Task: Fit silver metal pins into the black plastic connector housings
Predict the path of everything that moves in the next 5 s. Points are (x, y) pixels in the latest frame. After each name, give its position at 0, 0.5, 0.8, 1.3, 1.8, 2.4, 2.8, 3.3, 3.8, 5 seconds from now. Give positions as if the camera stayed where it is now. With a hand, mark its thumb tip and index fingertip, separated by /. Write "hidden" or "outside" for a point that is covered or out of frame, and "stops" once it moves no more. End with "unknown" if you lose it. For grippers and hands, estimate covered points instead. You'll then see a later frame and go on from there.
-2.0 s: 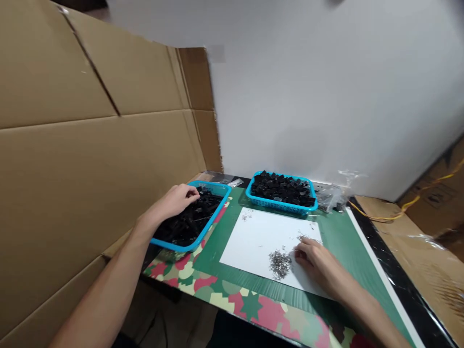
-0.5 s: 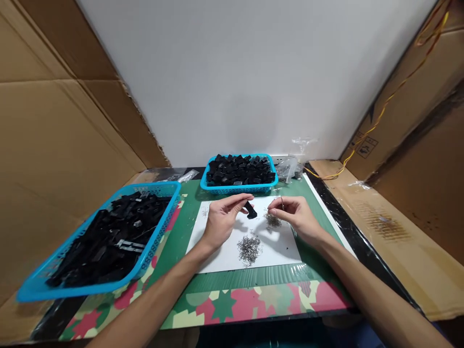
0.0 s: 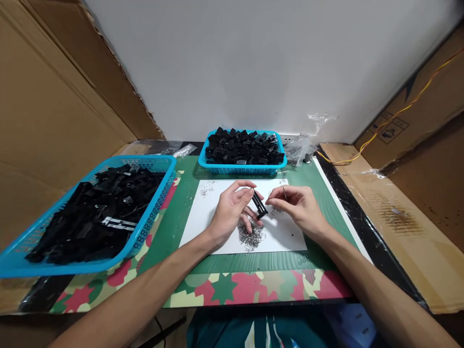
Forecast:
black plastic connector housing: (259, 204) (262, 192) (259, 194) (260, 190) (259, 187) (267, 194) (269, 198) (273, 196) (289, 220) (283, 225)
thin metal rod tool: (284, 194) (286, 191) (290, 194) (285, 195) (283, 200) (285, 218) hidden hidden hidden (290, 203)
left hand: (258, 190)/(255, 188) (263, 199)/(263, 192) (262, 197)/(258, 193) (267, 205)/(266, 205) (264, 202)/(265, 206) (272, 217)/(258, 185) (272, 218)/(264, 198) (264, 198)/(272, 196) (282, 232)/(283, 223) (280, 231)/(276, 229)
right hand: (267, 201)/(268, 203) (271, 197)/(273, 199) (271, 199)/(274, 201) (267, 202)/(269, 205) (267, 204)/(267, 207) (270, 212)/(266, 215) (269, 212)/(266, 217) (277, 204)/(268, 206) (297, 226)/(286, 229) (280, 212)/(283, 211)

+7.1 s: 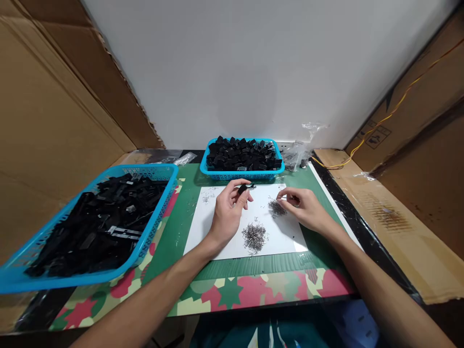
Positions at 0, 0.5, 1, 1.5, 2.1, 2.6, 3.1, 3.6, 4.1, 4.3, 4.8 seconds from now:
black plastic connector housing: (244, 189) (246, 187) (249, 188) (249, 189) (259, 192) (257, 192) (262, 195) (264, 202) (274, 228) (273, 225) (275, 224)
thin metal rod tool: hidden (268, 204) (265, 206) (270, 207) (271, 202) (273, 204) (277, 216) (291, 201) hidden hidden hidden
left hand: (251, 191)/(249, 185) (250, 191)/(251, 195) (252, 196)/(256, 200) (254, 199)/(257, 202) (269, 204)/(269, 203) (266, 204)/(265, 206) (267, 210)/(267, 213) (265, 209)/(269, 194) (282, 239)/(283, 228) (281, 235)/(278, 230) (281, 232)/(280, 229)
right hand: (279, 200)/(277, 204) (265, 206)/(263, 205) (268, 206)/(266, 210) (269, 209)/(268, 210) (267, 198)/(269, 203) (269, 200)/(266, 201) (272, 209)/(269, 211) (284, 206)/(285, 209) (289, 227)/(290, 229) (285, 224)/(287, 227) (287, 224)/(286, 225)

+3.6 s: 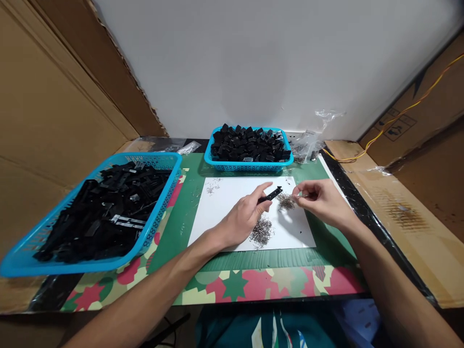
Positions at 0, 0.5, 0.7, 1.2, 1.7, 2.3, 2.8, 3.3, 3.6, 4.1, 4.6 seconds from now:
black plastic connector housing: (270, 195) (281, 222) (279, 219) (281, 218) (281, 217) (282, 219) (286, 220) (287, 220) (285, 217) (227, 143) hidden
thin metal rod tool: (299, 195) hidden hidden hidden hidden (295, 212) (309, 206) (309, 207) (307, 205) hidden hidden
left hand: (272, 203)/(276, 186) (290, 234)/(290, 222) (288, 230)/(284, 224) (289, 226)/(287, 223) (287, 226)/(287, 222) (286, 225)/(287, 220) (287, 227)/(291, 221) (285, 222)/(292, 220) (283, 217)/(291, 219) (246, 140)/(242, 139) (279, 142)/(276, 144)
right hand: (292, 200)/(293, 203) (296, 221)/(297, 223) (292, 218)/(294, 221) (294, 218)/(292, 219) (294, 218)/(292, 219) (302, 212)/(293, 214) (304, 204)/(307, 210) (302, 207)/(305, 213) (306, 205)/(306, 210) (311, 212)/(308, 215) (303, 216)/(299, 223)

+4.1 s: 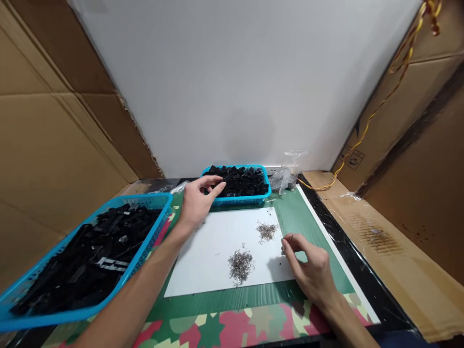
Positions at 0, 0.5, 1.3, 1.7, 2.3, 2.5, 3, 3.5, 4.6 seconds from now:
black plastic connector housing: hidden hidden hidden hidden (125, 204) (152, 212) (242, 217) (240, 227) (247, 233)
left hand: (228, 182)/(226, 181) (260, 179)/(258, 180) (158, 216)/(153, 216) (157, 236)/(157, 230) (143, 200)/(134, 207) (164, 199)/(158, 206) (247, 219)/(249, 216) (245, 228)/(251, 227) (256, 234)/(258, 239)
right hand: (286, 243)/(283, 245) (280, 247)/(278, 255) (284, 255)/(279, 256) (281, 259)/(281, 263) (268, 236)/(268, 242) (264, 239)/(264, 245) (262, 232)/(265, 239) (262, 231)/(266, 238) (257, 236)/(258, 238)

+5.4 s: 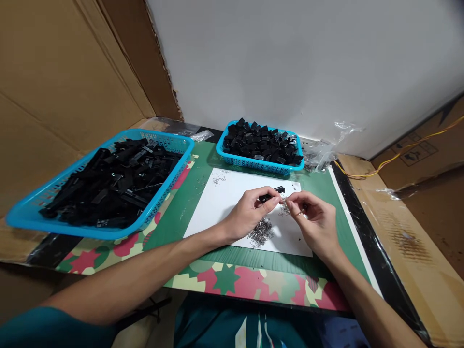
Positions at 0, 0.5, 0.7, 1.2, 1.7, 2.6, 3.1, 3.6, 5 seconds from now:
black plastic connector housing: (271, 194) (265, 185) (271, 191) (286, 221) (288, 226) (286, 229) (287, 229) (288, 229) (261, 187)
thin metal rod tool: hidden (307, 210) (310, 210) hidden hidden (309, 233) (312, 229) (319, 213) hidden
left hand: (284, 199)/(282, 205) (272, 190)/(274, 179) (278, 199)/(277, 186) (278, 222)/(286, 220) (280, 231)/(284, 229) (281, 234)/(283, 234) (281, 234)/(285, 231) (282, 235)/(284, 233) (271, 191)/(274, 182)
right hand: (288, 202)/(286, 205) (295, 199)/(294, 201) (299, 196)/(298, 199) (300, 217)/(304, 224) (299, 228)/(300, 232) (297, 228)/(299, 232) (306, 226)/(300, 229) (312, 212)/(307, 219) (293, 215)/(286, 221)

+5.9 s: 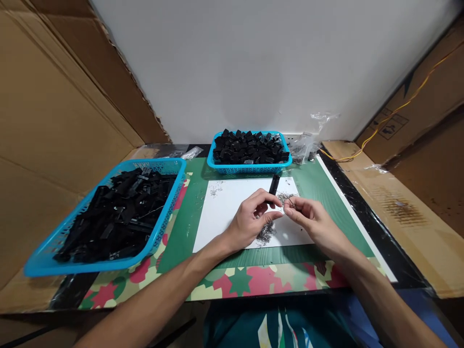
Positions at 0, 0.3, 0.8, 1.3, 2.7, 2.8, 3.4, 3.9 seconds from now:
black plastic connector housing: (273, 188) (272, 187) (274, 189) (281, 196) (284, 200) (287, 201) (291, 212) (288, 217)
thin metal rod tool: (289, 201) (290, 200) (301, 210) (295, 224) (295, 224) (297, 224) (302, 227) hidden
left hand: (283, 211)/(280, 208) (282, 207)/(276, 211) (275, 202)/(282, 209) (283, 212)/(278, 184) (282, 213)/(289, 192) (281, 211)/(290, 196) (286, 223)/(286, 214) (285, 224)/(285, 221)
right hand: (282, 208)/(286, 216) (282, 206)/(280, 213) (290, 209)/(286, 208) (288, 212)/(282, 214) (291, 212)/(281, 214) (294, 212)/(283, 215) (300, 215)/(291, 220) (305, 209)/(294, 206)

